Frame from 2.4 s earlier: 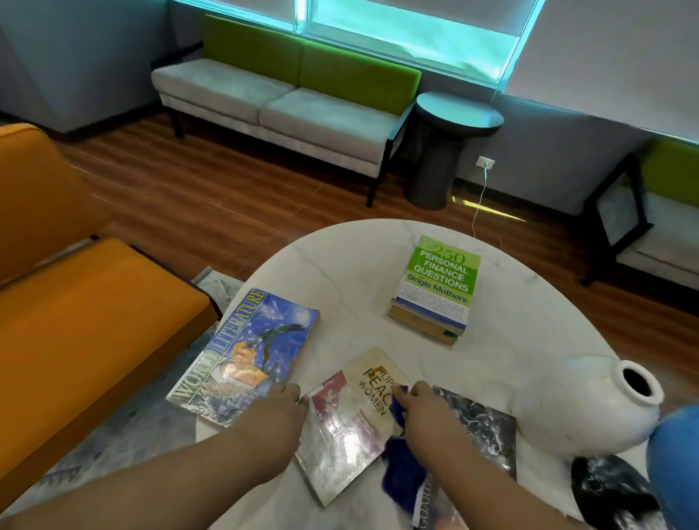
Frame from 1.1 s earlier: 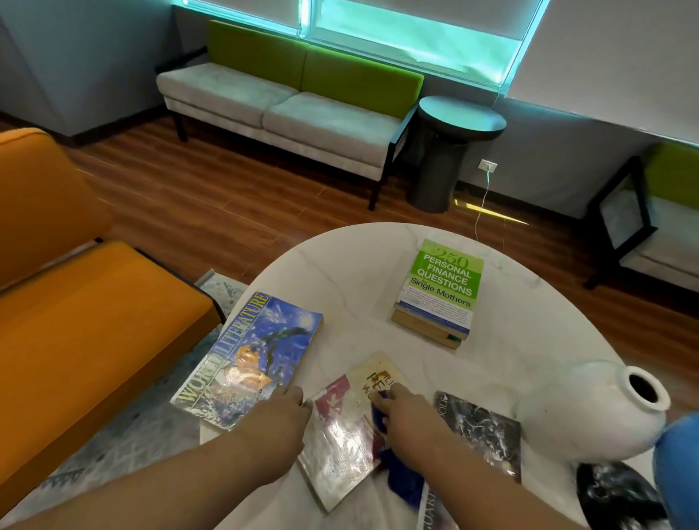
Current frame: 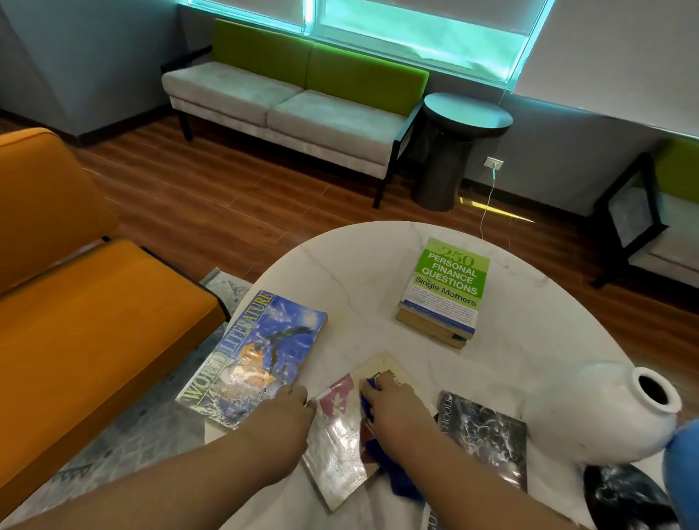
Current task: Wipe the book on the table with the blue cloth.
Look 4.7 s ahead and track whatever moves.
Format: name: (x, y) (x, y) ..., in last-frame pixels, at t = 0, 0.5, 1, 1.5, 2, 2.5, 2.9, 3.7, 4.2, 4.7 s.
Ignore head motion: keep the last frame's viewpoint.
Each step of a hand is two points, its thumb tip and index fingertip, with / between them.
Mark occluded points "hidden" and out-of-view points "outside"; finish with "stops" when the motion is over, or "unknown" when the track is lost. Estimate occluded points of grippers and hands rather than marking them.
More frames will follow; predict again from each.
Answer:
blue cloth: (392, 468) (393, 475) (414, 459) (408, 457) (405, 445) (412, 423) (390, 356) (405, 454) (395, 459) (374, 461)
right hand: (377, 418)/(361, 376) (378, 429)/(354, 396) (421, 406)/(407, 401) (416, 421)/(403, 391) (401, 403)/(377, 373) (400, 381)/(380, 351) (390, 382)/(367, 350) (383, 400)/(357, 383) (379, 404)/(356, 375) (355, 436)/(336, 410)

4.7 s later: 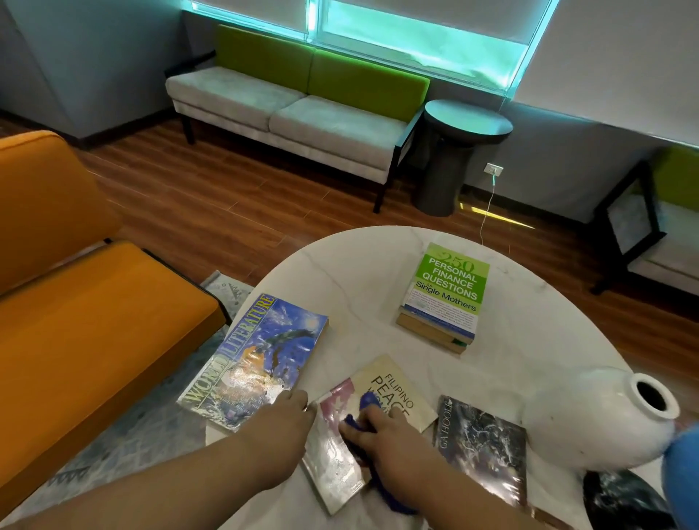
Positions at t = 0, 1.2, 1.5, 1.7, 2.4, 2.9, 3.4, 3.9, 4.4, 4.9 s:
blue cloth: (374, 464) (389, 400) (386, 409) (369, 424) (415, 419) (379, 389) (349, 407) (352, 397) (337, 417) (330, 415)
left hand: (299, 437)/(313, 400) (293, 438)/(313, 399) (309, 439)/(317, 396) (303, 472)/(300, 429) (311, 444)/(307, 404) (309, 439)/(309, 398) (307, 437)/(308, 395) (305, 504)/(301, 449) (304, 490)/(287, 445) (290, 484)/(289, 439)
right hand: (355, 440)/(336, 413) (368, 451)/(356, 440) (373, 439)/(358, 403) (353, 456)/(346, 396) (398, 434)/(390, 397) (368, 409)/(351, 369) (346, 434)/(323, 400) (338, 422)/(324, 388) (331, 440)/(306, 414) (325, 440)/(297, 415)

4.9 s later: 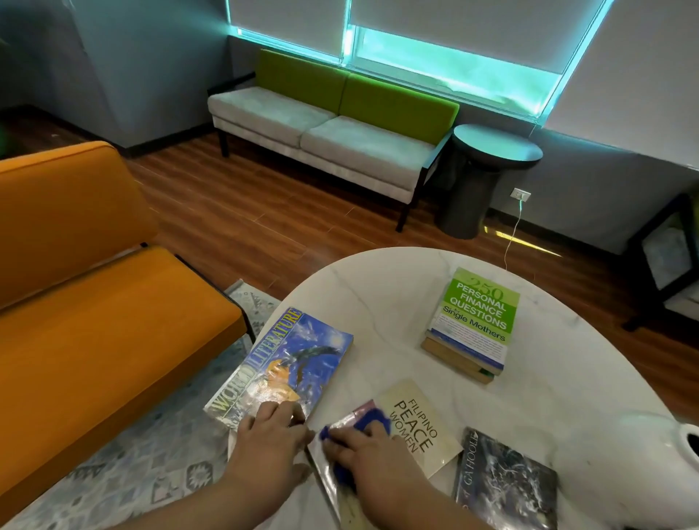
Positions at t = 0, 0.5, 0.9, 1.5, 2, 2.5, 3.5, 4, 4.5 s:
blue cloth: (353, 437) (363, 422) (399, 412) (374, 417) (354, 433) (364, 489) (378, 438) (371, 423) (332, 450)
left hand: (309, 505)/(311, 457) (292, 450)/(301, 428) (298, 454)/(308, 440) (286, 457)/(301, 432) (290, 453)/(302, 438) (315, 442)/(328, 428) (311, 442)/(322, 438) (299, 492)/(312, 472) (289, 430)/(307, 413)
right hand: (346, 463)/(320, 433) (354, 446)/(330, 410) (400, 425)/(383, 388) (362, 443)/(351, 402) (343, 453)/(321, 415) outside/(332, 516) (369, 461)/(350, 418) (362, 436)/(346, 402) (313, 521)/(293, 482)

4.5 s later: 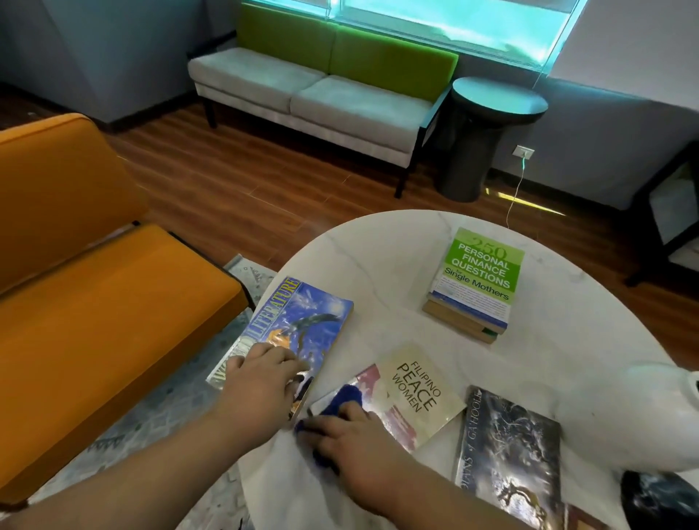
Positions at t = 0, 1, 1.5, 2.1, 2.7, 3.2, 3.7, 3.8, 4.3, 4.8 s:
blue cloth: (336, 413) (455, 400) (464, 390) (478, 389) (459, 422) (468, 411) (386, 424) (374, 418) (382, 415) (462, 401)
left hand: (292, 396)/(309, 379) (327, 404)/(338, 397) (348, 435)/(342, 383) (341, 437)/(340, 380) (347, 430)/(342, 373) (345, 435)/(337, 377) (344, 436)/(336, 383) (345, 434)/(337, 380) (343, 428)/(337, 379) (348, 434)/(341, 382)
right hand: (321, 480)/(299, 445) (449, 407)/(424, 370) (468, 404)/(442, 363) (466, 411)/(443, 376) (470, 429)/(442, 393) (474, 426)/(456, 397) (391, 430)/(366, 387) (376, 429)/(351, 386) (380, 426)/(359, 382) (475, 395)/(452, 353)

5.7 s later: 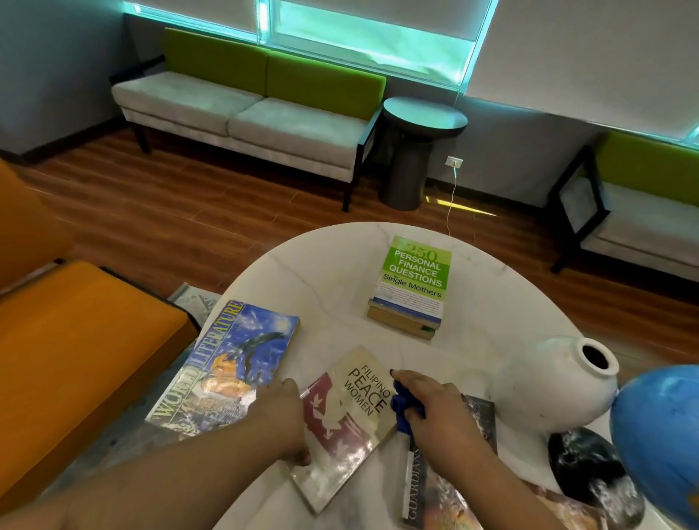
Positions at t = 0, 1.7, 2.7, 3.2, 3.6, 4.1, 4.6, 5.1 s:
blue cloth: (404, 408) (438, 335) (434, 338) (396, 389) (389, 401) (402, 404) (354, 413) (365, 402)
beige Filipino Peace Women book: (342, 423) (416, 274) (412, 278) stops
blue World Literature book: (227, 369) (227, 369) (227, 369) (242, 366) (231, 372) (306, 404) stops
left hand: (313, 460)/(292, 397) (379, 282)/(390, 286) (358, 291)/(362, 268) (262, 378)/(208, 330) (173, 408)/(178, 382) (242, 407)/(259, 384) (265, 435)/(249, 372) (266, 434)/(249, 370)
right hand: (414, 406)/(389, 367) (440, 315)/(426, 301) (439, 313)/(439, 307) (394, 359)/(386, 361) (385, 369)/(380, 373) (399, 376)/(394, 379) (356, 402)/(349, 386) (366, 391)/(366, 397)

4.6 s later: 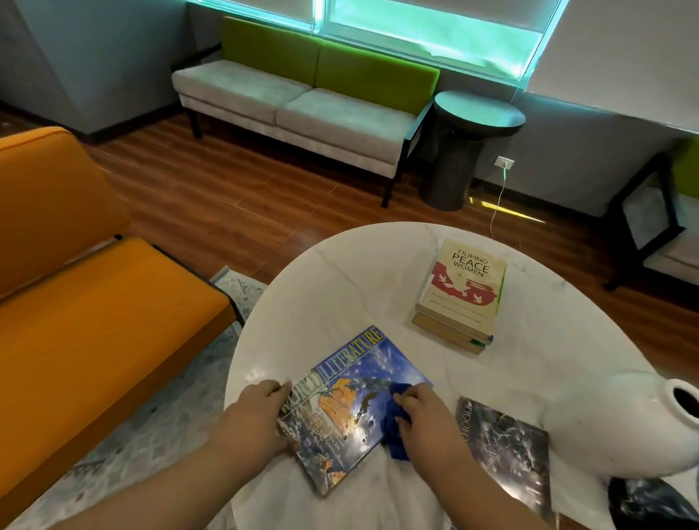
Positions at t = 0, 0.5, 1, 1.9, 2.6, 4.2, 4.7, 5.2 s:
blue cloth: (395, 423) (408, 413) (405, 418) (409, 399) (372, 453) (347, 465) (338, 464) (330, 464)
left hand: (305, 435)/(292, 368) (306, 433)/(292, 366) (305, 433)/(293, 366) (301, 432)/(294, 367) (302, 432)/(294, 369) (302, 431)/(294, 368) (302, 430)/(293, 368) (289, 413)/(294, 369)
right hand: (398, 413)/(390, 394) (409, 401)/(409, 408) (405, 403)/(394, 396) (409, 387)/(394, 376) (373, 430)/(360, 412) (347, 444)/(330, 434) unknown

